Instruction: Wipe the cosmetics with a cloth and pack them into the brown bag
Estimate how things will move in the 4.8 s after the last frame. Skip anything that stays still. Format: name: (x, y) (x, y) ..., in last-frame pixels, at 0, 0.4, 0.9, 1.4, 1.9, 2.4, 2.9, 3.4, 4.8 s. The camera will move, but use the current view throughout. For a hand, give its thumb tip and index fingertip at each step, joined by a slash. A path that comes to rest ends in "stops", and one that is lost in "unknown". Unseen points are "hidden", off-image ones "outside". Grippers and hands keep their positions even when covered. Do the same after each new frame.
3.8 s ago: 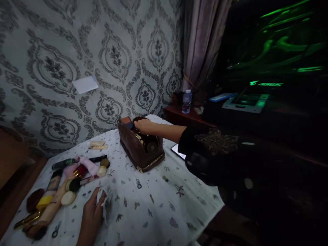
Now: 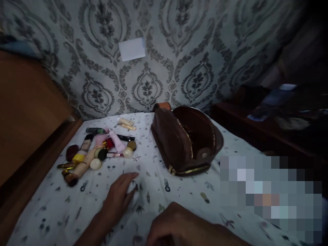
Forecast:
white wiping cloth: (133, 189) (143, 197) (131, 188) (83, 141) (84, 139) (107, 188) (112, 222) (132, 213) (103, 180)
beige foundation bottle with black cap: (86, 144) (86, 144) (86, 144) (93, 153) (102, 164) (115, 181) (123, 204) (123, 192) (120, 195)
left hand: (131, 187)/(138, 175) (144, 207)/(144, 190) (123, 193)/(131, 185) (86, 144)/(85, 143) (87, 141)/(82, 140) (116, 186)/(112, 180) (117, 208)/(117, 200) (128, 216)/(129, 197) (106, 179)/(106, 177)
right hand: outside (139, 188)/(144, 196) (135, 190)/(141, 195) (138, 192)/(141, 198) (138, 192)/(142, 198) (135, 198)/(130, 190) (124, 224)/(123, 190) (128, 219)/(129, 204) (128, 208)/(123, 194)

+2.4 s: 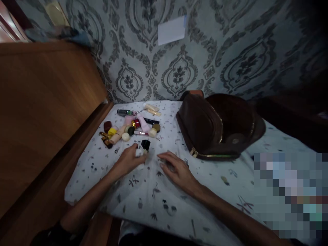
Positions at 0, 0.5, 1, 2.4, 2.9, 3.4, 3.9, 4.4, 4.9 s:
white wiping cloth: (138, 153) (143, 174) (158, 172) (135, 148) (147, 158) (142, 153) (140, 151) (138, 151) (145, 156)
beige foundation bottle with black cap: (145, 150) (151, 166) (150, 160) (148, 160) (155, 161) (155, 161) (155, 158) (154, 154) (156, 158)
left hand: (146, 153)/(142, 149) (147, 166)/(146, 162) (155, 174)/(157, 162) (137, 148)/(137, 147) (140, 158)/(151, 154) (140, 154)/(145, 148) (140, 151)/(142, 152) (137, 151)/(141, 148) (138, 156)/(149, 148)
right hand: (161, 164)/(157, 159) (152, 178)/(151, 157) (153, 178)/(154, 169) (155, 169)/(151, 160) (159, 162)/(154, 158) (156, 169)/(155, 158) (160, 165)/(158, 155) (160, 160)/(158, 154) (159, 162)/(158, 155)

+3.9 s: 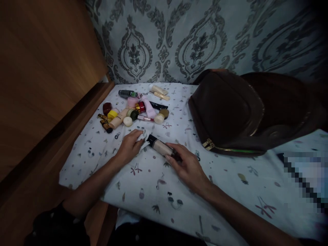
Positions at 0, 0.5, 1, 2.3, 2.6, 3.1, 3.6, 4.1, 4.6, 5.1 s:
white wiping cloth: (143, 138) (142, 137) (151, 144) (178, 162) (180, 173) (162, 132) (183, 164) (167, 135) (170, 142) (175, 155)
beige foundation bottle with black cap: (161, 147) (161, 143) (163, 147) (173, 137) (174, 141) (176, 144) (179, 138) (181, 146) (181, 143) (181, 140)
left hand: (144, 138)/(146, 139) (141, 137)/(146, 135) (142, 144)/(156, 134) (167, 167)/(187, 169) (175, 178)/(191, 182) (161, 132)/(171, 125) (167, 162)/(196, 163) (163, 137)/(175, 129) (165, 140)/(173, 136) (173, 153)/(184, 153)
right hand: (167, 155)/(165, 144) (169, 150)/(166, 142) (167, 152)/(165, 144) (189, 142)/(179, 141) (182, 143)/(176, 140) (181, 144)/(173, 142) (186, 136)/(176, 140) (185, 140)/(177, 142) unknown

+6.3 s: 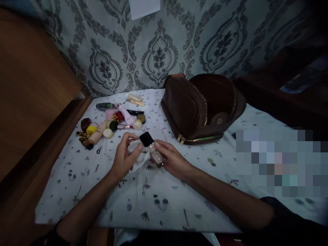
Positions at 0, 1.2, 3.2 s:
white wiping cloth: (136, 150) (137, 159) hidden
right hand: (153, 143)/(150, 146) (149, 150)/(144, 148) (221, 96)/(210, 89)

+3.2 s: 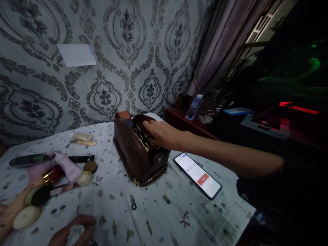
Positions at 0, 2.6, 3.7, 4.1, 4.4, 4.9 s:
white wiping cloth: hidden (88, 245) outside (72, 242) (67, 236) (65, 232)
right hand: (153, 137)/(146, 131) (145, 142)/(143, 140) (72, 229)/(49, 234) (88, 181)/(87, 178) (81, 173)/(79, 173) (86, 163)/(83, 163)

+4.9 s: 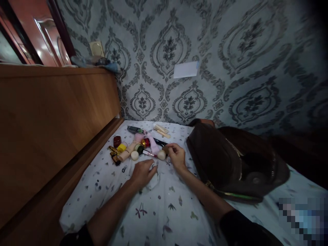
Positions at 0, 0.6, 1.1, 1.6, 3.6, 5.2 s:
white wiping cloth: (153, 177) (154, 178) (155, 177) (152, 178) hidden (149, 185)
pink patterned tube with dark cap: (147, 133) (147, 133) (143, 131) (145, 132) (166, 185) (170, 187)
left hand: (156, 166)/(154, 170) (157, 168)/(156, 169) (158, 168)/(156, 169) (157, 167)/(156, 169) (154, 167)/(150, 168) (142, 189)/(153, 178)
right hand: (169, 146)/(165, 146) (142, 129)/(144, 128) (142, 131)/(142, 129) (149, 132)/(148, 129) (167, 193)/(167, 177) (168, 194)/(168, 181)

